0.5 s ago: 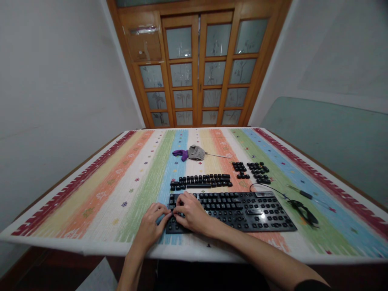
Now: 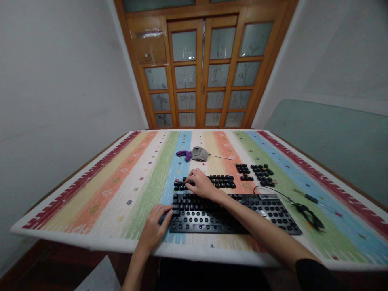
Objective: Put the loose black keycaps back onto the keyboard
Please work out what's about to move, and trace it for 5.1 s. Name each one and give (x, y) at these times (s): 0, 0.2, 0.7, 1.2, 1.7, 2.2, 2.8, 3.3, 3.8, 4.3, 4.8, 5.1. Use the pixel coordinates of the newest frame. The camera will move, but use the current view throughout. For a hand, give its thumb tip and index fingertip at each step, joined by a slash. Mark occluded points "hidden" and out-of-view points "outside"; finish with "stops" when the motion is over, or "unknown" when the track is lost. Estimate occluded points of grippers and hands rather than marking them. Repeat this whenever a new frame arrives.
small black keycap: (185, 179) (185, 179) (185, 179) (182, 188) (181, 210) (181, 213) (181, 213) (182, 212) (183, 213) (183, 213) (182, 213) hidden
left hand: (172, 212)/(174, 210) (167, 211)/(174, 208) (164, 211)/(172, 204) (170, 212)/(173, 205) (177, 213)/(180, 209) (176, 214)/(180, 214) (177, 215)/(180, 211) (179, 213)/(182, 213) (179, 213)/(182, 213) (179, 213)/(182, 214) (178, 213)/(181, 214) (176, 214)/(180, 214)
right hand: (186, 185)/(185, 185) (186, 178)/(185, 178) (184, 178)/(183, 179) (182, 189)/(181, 188) (183, 214)/(181, 212) (182, 215)/(181, 213) (183, 214)/(181, 215) (183, 213)/(183, 214) (183, 213)/(183, 214) (183, 213)/(184, 214) (189, 191)/(189, 193) (189, 177)/(188, 177)

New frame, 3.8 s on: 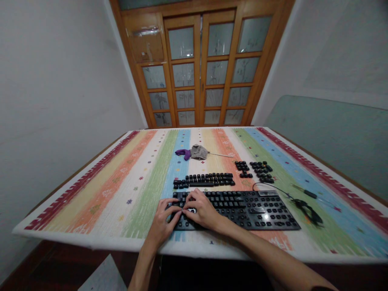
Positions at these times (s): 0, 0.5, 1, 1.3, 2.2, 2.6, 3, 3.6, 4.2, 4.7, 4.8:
small black keycap: (187, 178) (187, 178) (187, 178) (188, 176) (187, 199) (186, 209) stops
right hand: (183, 211)/(183, 211) (183, 211)/(184, 212) (188, 189)/(188, 191) (188, 175)/(188, 176) (188, 202)/(187, 201) (187, 212)/(186, 212) stops

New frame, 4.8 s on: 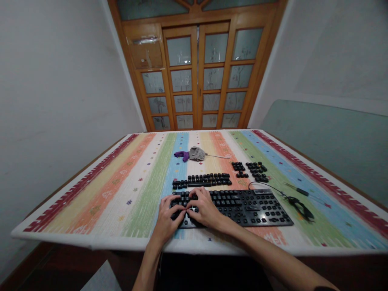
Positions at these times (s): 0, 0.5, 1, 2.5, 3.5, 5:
small black keycap: (190, 178) (190, 178) (190, 177) (191, 208) (191, 207) hidden
right hand: (187, 210)/(186, 211) (191, 181)/(190, 182) (189, 176)/(189, 176) (191, 211)/(191, 210) (193, 210)/(190, 209) (193, 176)/(193, 176)

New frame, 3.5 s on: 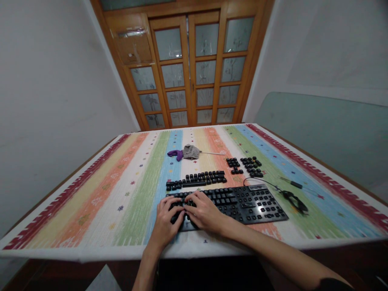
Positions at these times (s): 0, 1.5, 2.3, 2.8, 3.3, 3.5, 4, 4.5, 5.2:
small black keycap: (187, 177) (188, 175) (189, 196) (188, 209) (189, 209) (189, 209) (190, 210) (190, 209) hidden
right hand: (187, 212)/(184, 212) (187, 176)/(187, 175) (190, 199)/(190, 198) (191, 213)/(190, 212) (191, 213)/(189, 213) (191, 212)/(190, 212) (193, 210)/(192, 212) (192, 210)/(191, 213) (191, 205)/(192, 207)

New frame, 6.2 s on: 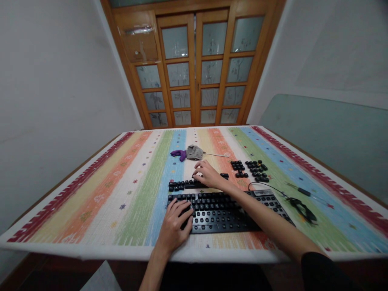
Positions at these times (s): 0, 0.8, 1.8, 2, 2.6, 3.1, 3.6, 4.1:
small black keycap: (194, 176) (198, 210) (198, 213) (199, 211) (199, 212) hidden hidden hidden
right hand: (194, 176)/(193, 177) (200, 215)/(197, 213) (201, 213)/(196, 213) (201, 213)/(199, 214) (200, 214)/(199, 215) (201, 177)/(201, 178) (197, 175)/(198, 177) (199, 179)/(199, 181)

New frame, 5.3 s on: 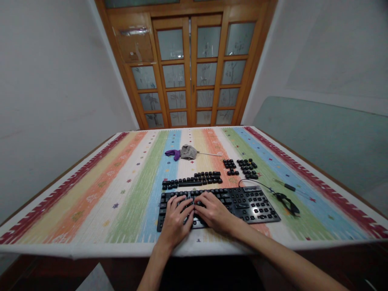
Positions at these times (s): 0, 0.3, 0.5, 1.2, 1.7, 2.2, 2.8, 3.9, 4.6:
small black keycap: (196, 175) (196, 175) (196, 175) (196, 175) (196, 175) (197, 175) (198, 188) (199, 207) (200, 207)
left hand: (190, 211)/(196, 207) (191, 210)/(196, 209) (192, 209)/(195, 209) (190, 208)/(195, 210) (192, 212)/(197, 208) (195, 217)/(198, 210) (194, 216)/(198, 210) (196, 209)/(201, 208) (196, 210)/(202, 208)
right hand: (196, 210)/(194, 212) (199, 211)/(192, 209) (198, 209)/(195, 210) (196, 208)/(195, 210) (197, 192)/(196, 195) (195, 174)/(195, 175) (199, 189)/(198, 189) (203, 209)/(197, 210) (202, 208)/(200, 210)

